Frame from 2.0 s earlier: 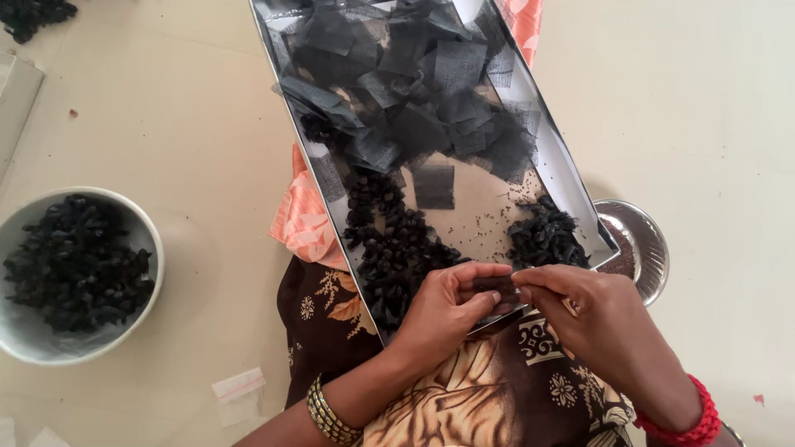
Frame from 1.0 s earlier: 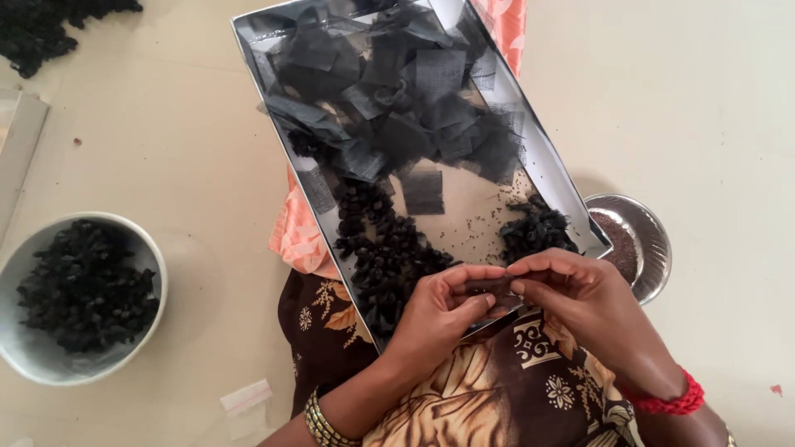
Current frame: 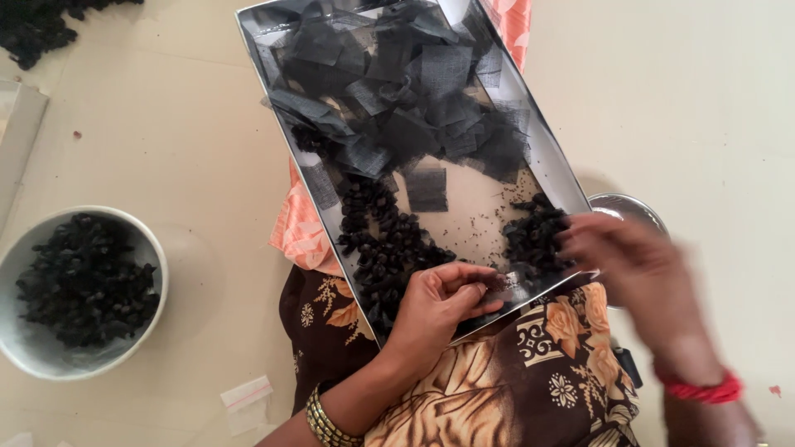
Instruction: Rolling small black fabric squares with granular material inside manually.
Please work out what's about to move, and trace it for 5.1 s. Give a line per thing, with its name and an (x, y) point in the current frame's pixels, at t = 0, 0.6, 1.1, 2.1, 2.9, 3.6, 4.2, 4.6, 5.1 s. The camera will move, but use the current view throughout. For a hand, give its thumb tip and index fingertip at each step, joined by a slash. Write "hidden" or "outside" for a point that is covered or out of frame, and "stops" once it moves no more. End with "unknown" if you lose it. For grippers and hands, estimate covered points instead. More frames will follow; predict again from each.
black fabric square: (501, 288) (500, 283) (501, 284) (499, 284) (508, 280) (515, 276) (524, 287) (521, 288) (516, 291)
left hand: (481, 283)/(497, 275) (484, 282)/(498, 269) (486, 282)/(500, 270) (486, 281)/(503, 276) (499, 285)/(507, 274) (508, 290)/(503, 258) (503, 293)/(507, 283) stops
right hand: (583, 241)/(574, 222) (583, 267)/(590, 264) (581, 278)/(571, 268) (526, 294)/(515, 280) (529, 289)/(517, 279) (531, 281)/(522, 271) (528, 288)/(514, 281) (526, 291)/(515, 287) (526, 295)/(518, 284)

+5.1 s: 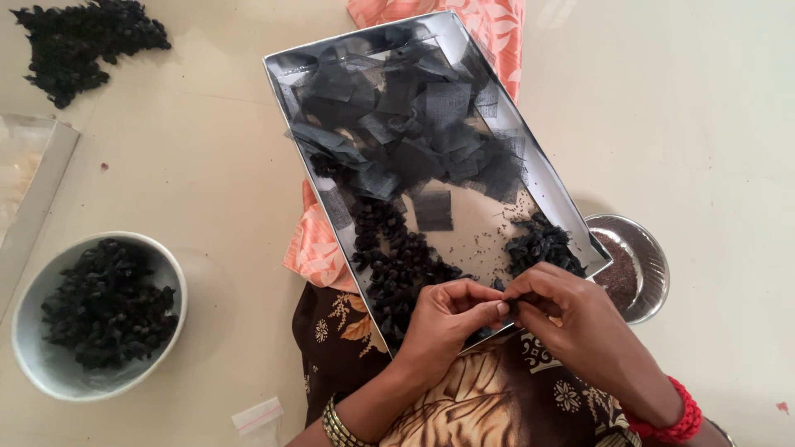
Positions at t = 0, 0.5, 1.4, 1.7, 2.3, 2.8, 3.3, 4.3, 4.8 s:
left hand: (499, 306)/(503, 300) (495, 303)/(494, 301) (497, 303)/(504, 300) (505, 312)/(505, 304) (505, 311)/(504, 299) (503, 314)/(509, 310) (514, 316)/(511, 310) (509, 310)/(518, 299) (506, 307)/(511, 297)
right hand: (518, 309)/(511, 299) (514, 326)/(494, 287) (516, 306)/(514, 300) (521, 297)/(518, 301) (521, 305)/(512, 299) (529, 325)/(516, 309) (528, 307)/(519, 309) (526, 294)/(518, 301) (523, 303)/(519, 295)

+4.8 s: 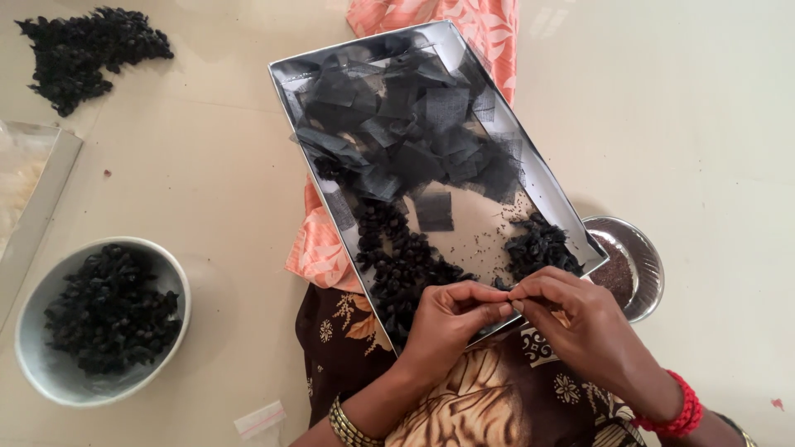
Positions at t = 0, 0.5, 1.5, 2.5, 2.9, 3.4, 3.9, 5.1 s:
black fabric square: (434, 211) (434, 211) (434, 211) (434, 211) (434, 211) (434, 211) (434, 211) (475, 259)
left hand: (504, 309)/(509, 299) (504, 305)/(508, 289) (489, 288)/(509, 283) (502, 300)/(514, 297) (508, 311)/(508, 296) (491, 292)/(498, 280) (487, 288)/(499, 287) (474, 262)/(482, 256)
right hand: (521, 305)/(517, 297) (524, 301)/(519, 298) (526, 301)/(517, 293) (522, 305)/(516, 297) (523, 304)/(513, 296) (572, 263)/(568, 237) (569, 196)/(563, 178) (510, 287)/(497, 259)

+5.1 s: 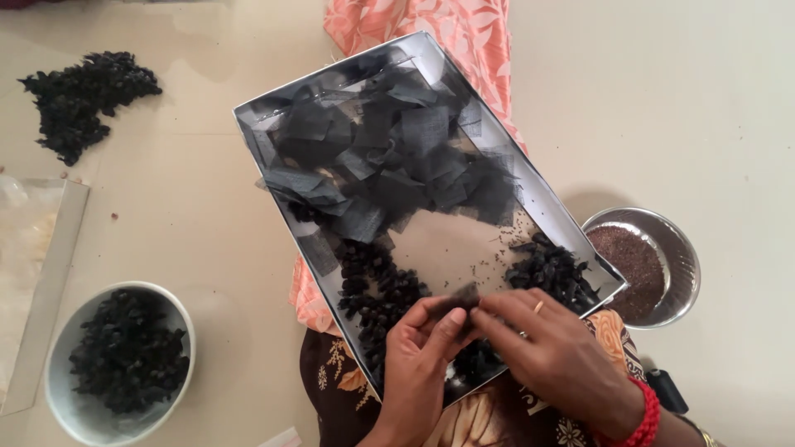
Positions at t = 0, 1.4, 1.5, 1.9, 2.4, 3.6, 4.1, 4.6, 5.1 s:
black fabric square: (457, 305) (488, 319) (483, 319) (486, 319) (489, 321) (472, 320) (476, 321) (482, 320) (493, 318)
left hand: (455, 311)/(466, 300) (478, 321)/(488, 302) (477, 318)/(483, 295) (479, 319)/(482, 285) (483, 322)/(494, 303) (471, 324)/(485, 298) (471, 327)/(486, 298) stops
right hand: (496, 338)/(479, 311) (601, 262)/(592, 256) (612, 259)/(600, 256) (615, 273)/(608, 269) (629, 276)/(608, 266) (504, 313)/(488, 308) (501, 311)/(493, 297) (507, 313)/(494, 295) (675, 263)/(672, 246)

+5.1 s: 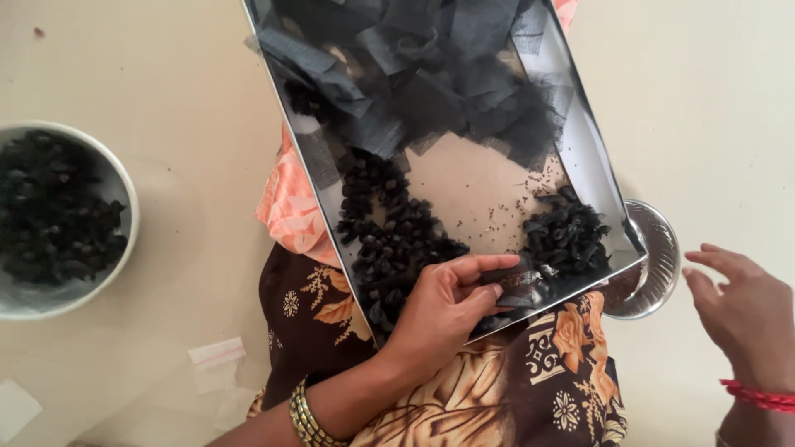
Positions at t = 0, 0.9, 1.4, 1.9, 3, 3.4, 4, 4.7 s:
black fabric square: (517, 284) (514, 276) (521, 281) (518, 278) (530, 283) (565, 259) (653, 266) (698, 225)
left hand: (499, 289)/(521, 262) (507, 284)/(501, 237) (510, 286)/(514, 257) (518, 286)/(509, 247) (519, 279)/(511, 283) (511, 273)/(511, 266) (497, 272)/(503, 273) (501, 282)/(506, 282)
right hand: (694, 269)/(695, 252) (544, 280)/(528, 259) (541, 290)/(523, 269) (539, 281)/(518, 270) (555, 275)/(533, 266) (601, 266)/(583, 255) (670, 270)/(671, 262) (715, 237)/(703, 222)

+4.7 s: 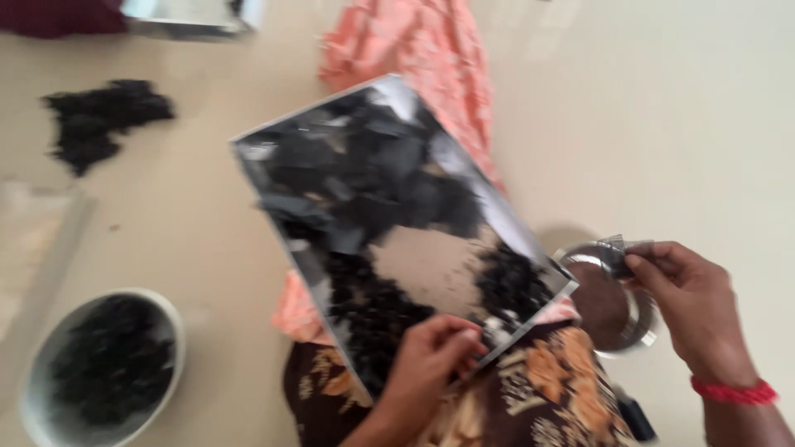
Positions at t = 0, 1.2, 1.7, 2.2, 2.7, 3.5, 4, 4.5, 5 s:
black fabric square: hidden hidden hidden hidden (482, 235) (466, 332) (463, 324) (463, 322) (468, 332)
left hand: (470, 333)/(477, 333) (482, 361)/(490, 362) (481, 349)/(489, 353) (471, 333)/(482, 341) (448, 314)/(463, 312) (461, 331)/(470, 325) (454, 325)/(460, 291) (448, 320)/(452, 277) (460, 328)/(476, 316)
right hand: (635, 262)/(626, 252) (356, 185)/(360, 167) (513, 229)/(518, 210) (441, 268)/(444, 241) (504, 234)/(492, 229) (595, 290)/(589, 283) (574, 318)/(572, 312) (605, 300)/(593, 300) (601, 304)/(593, 300)

